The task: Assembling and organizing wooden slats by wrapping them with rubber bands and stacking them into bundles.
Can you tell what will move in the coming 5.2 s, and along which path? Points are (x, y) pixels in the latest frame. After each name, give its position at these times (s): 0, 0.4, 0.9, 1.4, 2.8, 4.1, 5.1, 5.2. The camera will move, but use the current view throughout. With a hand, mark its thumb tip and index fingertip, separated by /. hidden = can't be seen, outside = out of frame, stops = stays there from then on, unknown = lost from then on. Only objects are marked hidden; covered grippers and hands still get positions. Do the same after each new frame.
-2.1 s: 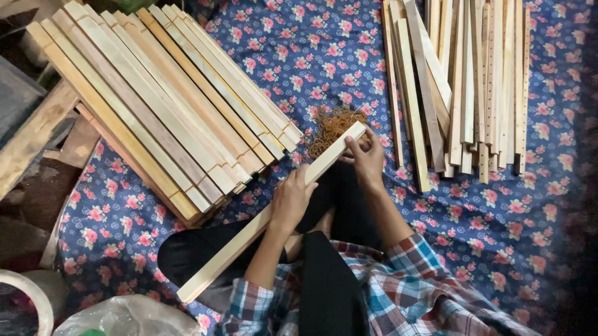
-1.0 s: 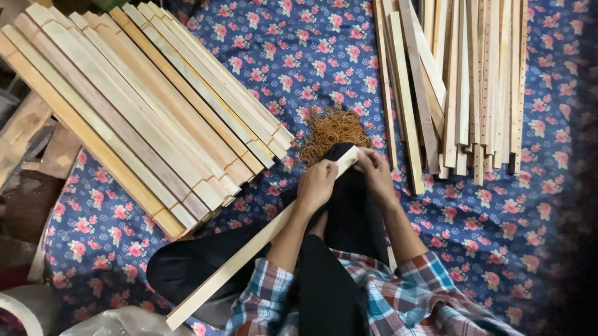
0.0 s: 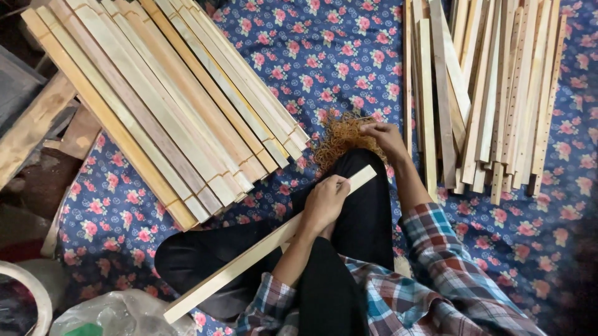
pair of pale wooden slats: (270, 244) (265, 251) (261, 262) (263, 260) (181, 244) (317, 134) (309, 222) (309, 224)
orange rubber band: (363, 130) (373, 147) (377, 163) (353, 192) (342, 239) (323, 251) (223, 314) (222, 316)
left hand: (349, 184)/(347, 186) (341, 192)/(341, 190) (337, 201)/(339, 197) (337, 204)/(334, 196) (332, 237)/(319, 222) (329, 150)/(329, 150) (284, 252)/(275, 235) (283, 254)/(275, 238)
right hand: (360, 131)/(361, 130) (369, 146)/(368, 142) (376, 177)/(385, 155) (349, 203)/(353, 183) (361, 248)/(356, 222) (317, 279)/(310, 257) (402, 137)/(403, 114) (398, 139)/(400, 119)

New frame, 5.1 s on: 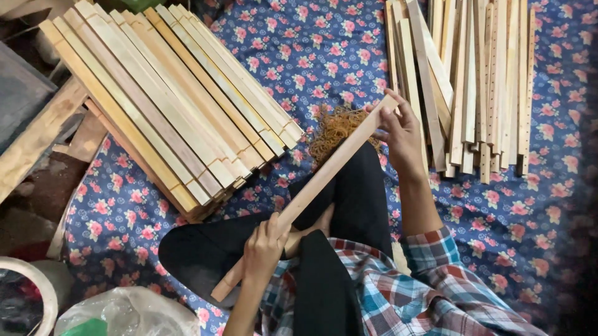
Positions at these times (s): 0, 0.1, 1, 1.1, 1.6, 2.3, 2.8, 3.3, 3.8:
pair of pale wooden slats: (306, 196) (306, 197) (282, 219) (284, 214) (279, 215) (261, 242) (252, 247) (210, 254) (221, 263)
orange rubber band: (227, 284) (226, 285) hidden hidden hidden (193, 321) outside (97, 291) (122, 335)
orange rubber band: hidden hidden hidden hidden (361, 113) (329, 168) (320, 174) (335, 203) (312, 193)
left hand: (284, 230)/(275, 212) (283, 231)/(275, 214) (334, 182)/(323, 168) (339, 175)/(324, 168) (324, 173)/(324, 174) (314, 176)/(316, 178) (289, 171)/(295, 155) (319, 213)/(319, 210) (296, 198)/(301, 200)
right hand: (386, 109)/(386, 90) (382, 111)/(383, 95) (363, 113)/(362, 110) (355, 115)/(357, 109) (359, 115)/(357, 109) (330, 179)/(325, 155) (358, 188)/(355, 158) (329, 200)/(316, 184) (328, 213)/(326, 150)

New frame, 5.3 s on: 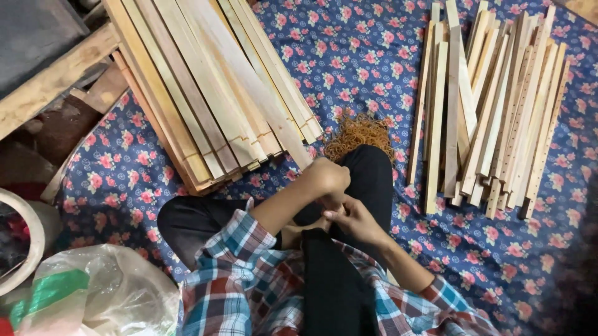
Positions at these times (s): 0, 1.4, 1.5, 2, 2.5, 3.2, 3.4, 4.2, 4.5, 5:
pair of pale wooden slats: (254, 89) (276, 66) (276, 64) (289, 63) stops
tan wooden slat: (421, 103) (421, 103) (421, 103) (421, 103) (425, 114) (403, 145) (401, 148) (380, 166) (314, 198) (292, 213)
pale yellow wooden slat: (436, 127) (436, 127) (436, 127) (436, 127) (436, 127) (448, 131) (442, 134) (376, 164) (311, 195) (289, 211)
left hand: (339, 206)/(333, 178) (301, 133)/(303, 119) (300, 132)/(301, 118) (369, 161)/(369, 146) (417, 187)/(408, 170) (393, 186)/(392, 180) (392, 184)/(389, 184) (317, 219)/(325, 207) (250, 253)/(254, 242) (325, 192)/(316, 173)
right hand: (323, 213)/(327, 210) (295, 146)/(298, 124) (294, 144)/(297, 119) (405, 161)/(409, 157) (407, 188)/(410, 179) (430, 213)/(442, 200) (412, 204)/(424, 196) (439, 121)/(418, 121) (372, 140)/(371, 137) (344, 152)/(355, 149)

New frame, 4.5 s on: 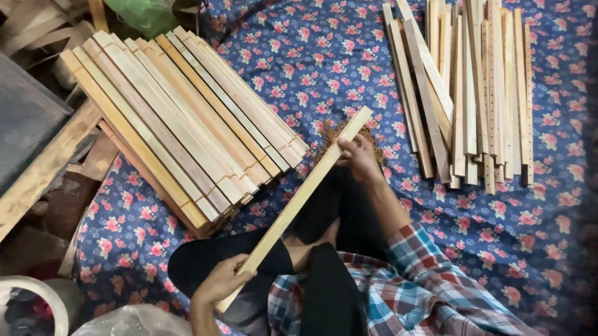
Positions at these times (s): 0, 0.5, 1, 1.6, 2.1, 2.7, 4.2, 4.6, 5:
tan wooden slat: (294, 211) (278, 230) (279, 231) (278, 231) (265, 243) (262, 243) (254, 246) (251, 260) (250, 264)
pale yellow wooden slat: (292, 209) (276, 228) (277, 229) (276, 230) (262, 242) (261, 244) (253, 248) (251, 259) (252, 261)
orange rubber band: hidden hidden hidden hidden hidden hidden (340, 149) (338, 159) (320, 185)
left hand: (250, 276)/(253, 264) (309, 201)/(297, 185) (306, 205)/(297, 189) (312, 180)/(307, 182) (305, 199)/(307, 202) (330, 174)/(333, 178) (317, 180)/(320, 178) (315, 186)/(318, 184) (317, 192)/(313, 187)
right hand: (343, 141)/(343, 137) (319, 159)/(330, 153) (326, 154)/(332, 151) (326, 157)/(333, 154) (345, 156)/(348, 146) (343, 160)/(344, 153) (336, 152)/(337, 147) (345, 160)/(345, 144) (323, 195)/(316, 166)

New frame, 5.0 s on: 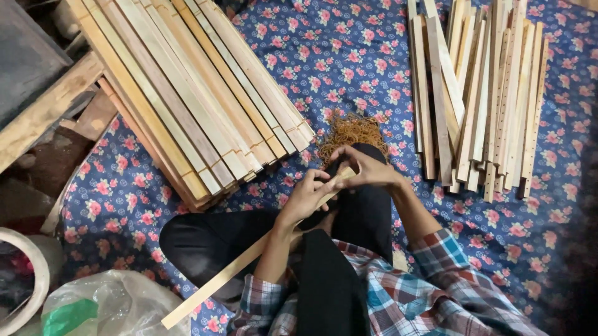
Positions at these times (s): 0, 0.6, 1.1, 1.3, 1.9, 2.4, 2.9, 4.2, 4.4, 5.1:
tan wooden slat: (259, 248) (255, 255) (262, 267) (202, 265) (191, 124) (282, 125) (308, 116) (294, 190) (290, 205) (290, 223)
pale yellow wooden slat: (258, 246) (253, 253) (260, 265) (202, 264) (192, 122) (287, 122) (311, 116) (296, 192) (292, 207) (291, 224)
orange rubber band: (336, 177) (331, 195) (330, 196) (329, 210) (330, 213) (330, 220) hidden (217, 287) (218, 296) hidden
left hand: (333, 184)/(327, 179) (307, 171)/(308, 165) (324, 195)/(327, 188) (325, 214)/(322, 204) (333, 215)/(326, 177) (291, 113)/(296, 135) (328, 123)/(321, 132) (277, 220)/(268, 208) (278, 230)/(267, 219) (353, 173)/(340, 161)
right hand: (338, 187)/(333, 157) (376, 209)/(372, 227) (348, 186)/(343, 166) (333, 208)/(331, 200) (324, 222)/(327, 224) (334, 217)/(318, 224) (317, 223)/(310, 209) (387, 102)/(388, 78) (373, 113)/(369, 101) (367, 141)/(367, 139)

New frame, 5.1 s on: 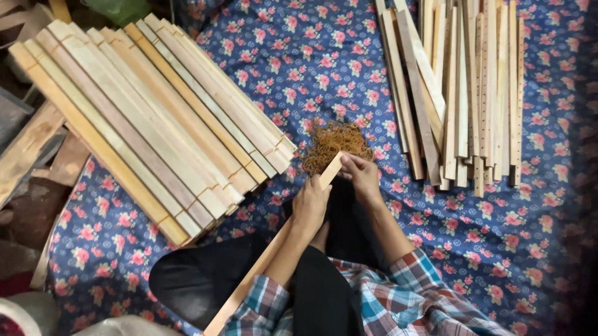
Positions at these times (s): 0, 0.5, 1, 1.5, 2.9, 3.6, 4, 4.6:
tan wooden slat: (273, 249) (274, 242) (274, 249) (256, 258) (247, 286) (121, 200) (192, 143) (224, 97)
pale yellow wooden slat: (274, 250) (275, 242) (275, 249) (257, 259) (248, 287) (122, 201) (191, 145) (224, 100)
orange rubber band: hidden hidden hidden outside outside outside (63, 108) (169, 31)
orange rubber band: hidden hidden hidden (338, 141) (306, 216) (311, 244) hidden hidden
left hand: (332, 189)/(318, 178) (326, 182)/(313, 174) (321, 183)/(317, 185) (310, 188)/(313, 186) (290, 236)/(290, 227) (301, 239)/(288, 240) (311, 223)/(299, 208) (301, 194)/(269, 168)
right hand: (342, 156)/(343, 152) (343, 137)/(339, 145) (342, 128)/(346, 127) (345, 145)/(339, 129) (328, 189)/(319, 170) (312, 254)/(316, 252) (300, 238)/(303, 236) (298, 203)/(293, 194)

